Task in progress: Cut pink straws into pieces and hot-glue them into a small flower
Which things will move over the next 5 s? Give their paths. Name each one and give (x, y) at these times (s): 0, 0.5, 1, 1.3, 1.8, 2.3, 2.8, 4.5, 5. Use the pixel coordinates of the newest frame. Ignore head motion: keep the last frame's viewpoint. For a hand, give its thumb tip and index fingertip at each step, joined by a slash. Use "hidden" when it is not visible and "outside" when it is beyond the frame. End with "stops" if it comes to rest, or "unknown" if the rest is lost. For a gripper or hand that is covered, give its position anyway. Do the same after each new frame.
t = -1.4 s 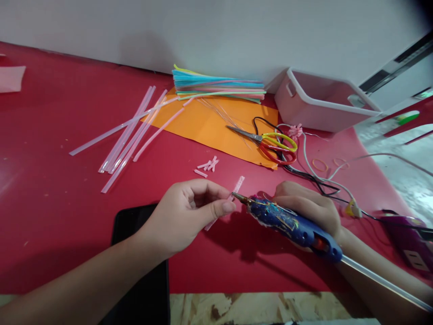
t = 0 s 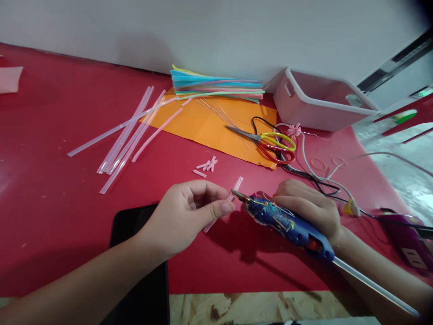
blue hot glue gun: (288, 224) (290, 215) (286, 219) stops
red and yellow scissors: (264, 143) (264, 143) (264, 139) (267, 136) (294, 173) (291, 182) (287, 194) hidden (289, 187)
short pink straw: (229, 198) (218, 186) (203, 183) (198, 170) (199, 172) (194, 180) (195, 182) (198, 179) (199, 173)
left hand: (238, 204)/(231, 205) (227, 184)/(216, 192) (212, 171)/(204, 179) (199, 169)/(198, 167) (205, 166)/(190, 166) (198, 172)/(188, 167) (199, 175)/(192, 170) (205, 168)/(188, 169) (204, 162)/(194, 168)
right hand: (276, 216)/(264, 209) (294, 196)/(296, 189) (277, 150)/(275, 148) (273, 147)/(283, 146) (276, 192)/(304, 212) unknown

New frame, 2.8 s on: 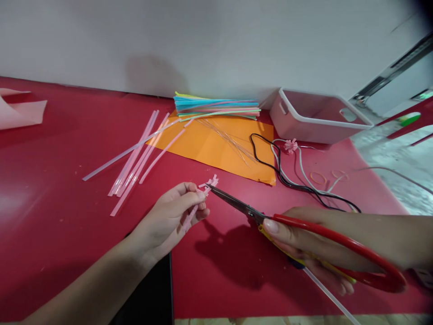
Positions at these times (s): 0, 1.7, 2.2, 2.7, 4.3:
red and yellow scissors: (279, 227) hidden (279, 222) (279, 214) (268, 226)
short pink straw: (198, 203) (201, 201) (202, 196) (207, 188) (205, 192)
left hand: (202, 196)/(195, 192) (208, 191)/(192, 192) (207, 185)/(197, 191) (210, 194)/(202, 202) (207, 192)/(199, 207)

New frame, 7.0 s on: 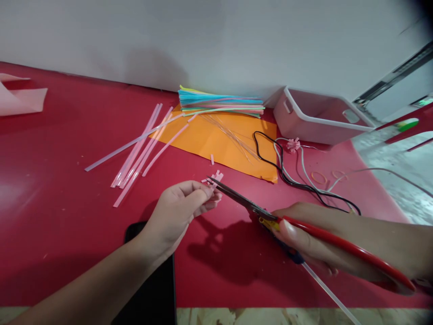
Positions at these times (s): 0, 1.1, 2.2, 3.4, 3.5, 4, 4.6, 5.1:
blue hot glue gun: (290, 250) (290, 250) (290, 250) (290, 250) (290, 250) (290, 250) (290, 250) (283, 233)
red and yellow scissors: (281, 222) (274, 224) (281, 202) (258, 160) (257, 162) (296, 181) (295, 197) (316, 244)
short pink straw: (212, 188) (211, 191) (205, 182) (228, 161) (234, 164) (237, 177) (237, 182) (203, 163)
left hand: (213, 187)/(210, 198) (216, 193)/(207, 200) (206, 182)/(203, 190) (229, 162)/(227, 163) (238, 164)/(235, 166) (249, 180)/(236, 181) (249, 183)/(236, 188) (206, 165)/(207, 168)
right hand: (262, 234)/(300, 255) (252, 233)/(296, 258) (266, 173)/(281, 234) (276, 173)/(270, 170) (271, 172)/(269, 170) (281, 187)/(291, 186) (279, 201)/(298, 204) (310, 235)/(292, 222)

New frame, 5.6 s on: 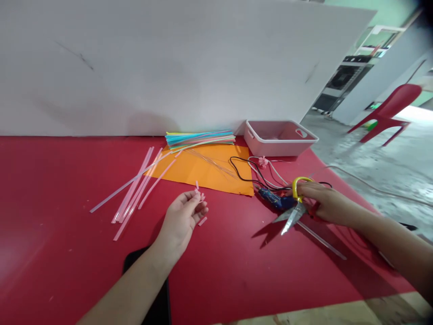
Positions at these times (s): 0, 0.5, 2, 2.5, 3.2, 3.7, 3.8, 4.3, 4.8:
red and yellow scissors: (300, 206) (239, 208) (244, 229) (246, 231) (249, 230) (250, 233) (249, 233) (250, 234) (252, 235)
short pink straw: (197, 192) (200, 192) (225, 212) (226, 214) (224, 209) (225, 210) (225, 210) (226, 213) (226, 213)
left hand: (205, 195)/(199, 198) (208, 194)/(202, 199) (228, 212)/(228, 207) (229, 214)/(230, 212) (227, 210)/(230, 208) (228, 212)/(227, 211) (228, 212)/(227, 211) (228, 216)/(228, 214) (228, 215)/(224, 218)
right hand: (301, 196)/(297, 200) (234, 205)/(232, 227) (232, 243)/(245, 235) (237, 244)/(245, 238) (243, 242)/(252, 245) (243, 246)/(238, 241) (242, 247)/(240, 243) (242, 243)/(251, 247) (244, 243)/(260, 250)

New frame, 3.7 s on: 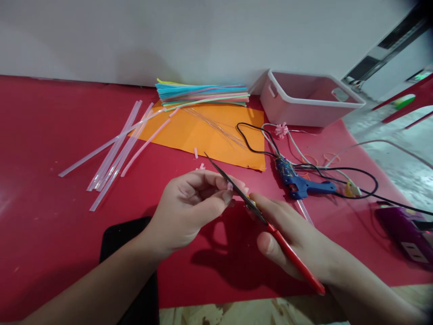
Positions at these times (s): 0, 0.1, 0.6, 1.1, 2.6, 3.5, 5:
red and yellow scissors: (262, 219) (261, 220) (263, 222) (266, 224) (260, 218) (225, 136) (232, 141)
short pink straw: (230, 187) (230, 187) (232, 191) (230, 192) (222, 179) (193, 166) (211, 177)
left hand: (234, 190)/(234, 190) (234, 190)/(233, 188) (234, 196)/(234, 193) (233, 194)/(227, 197) (227, 181)/(220, 182) (200, 168)/(191, 167) (217, 181)/(192, 179)
right hand: (256, 242)/(240, 222) (254, 243)/(242, 224) (255, 238)/(258, 232) (257, 236)/(268, 237) (280, 199)/(252, 255) (226, 138)/(227, 139) (216, 172)/(214, 177)

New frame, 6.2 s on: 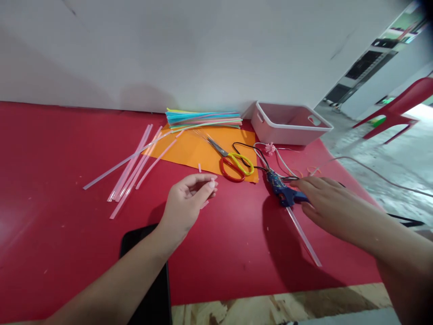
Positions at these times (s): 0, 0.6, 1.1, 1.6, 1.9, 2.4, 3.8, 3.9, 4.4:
blue hot glue gun: (284, 192) (284, 192) (284, 192) (284, 192) (284, 192) (284, 192) (284, 192) (287, 189) (288, 219)
short pink straw: (213, 181) (228, 200) (233, 207) (235, 198) (232, 199) (232, 203) (227, 188) stops
left hand: (216, 181)/(215, 181) (226, 202)/(217, 201) (230, 207)/(220, 206) (234, 204)/(225, 195) (231, 200)/(229, 206) (235, 204)/(228, 213) (230, 191)/(223, 198) (230, 190)/(222, 198) (232, 193)/(224, 200)

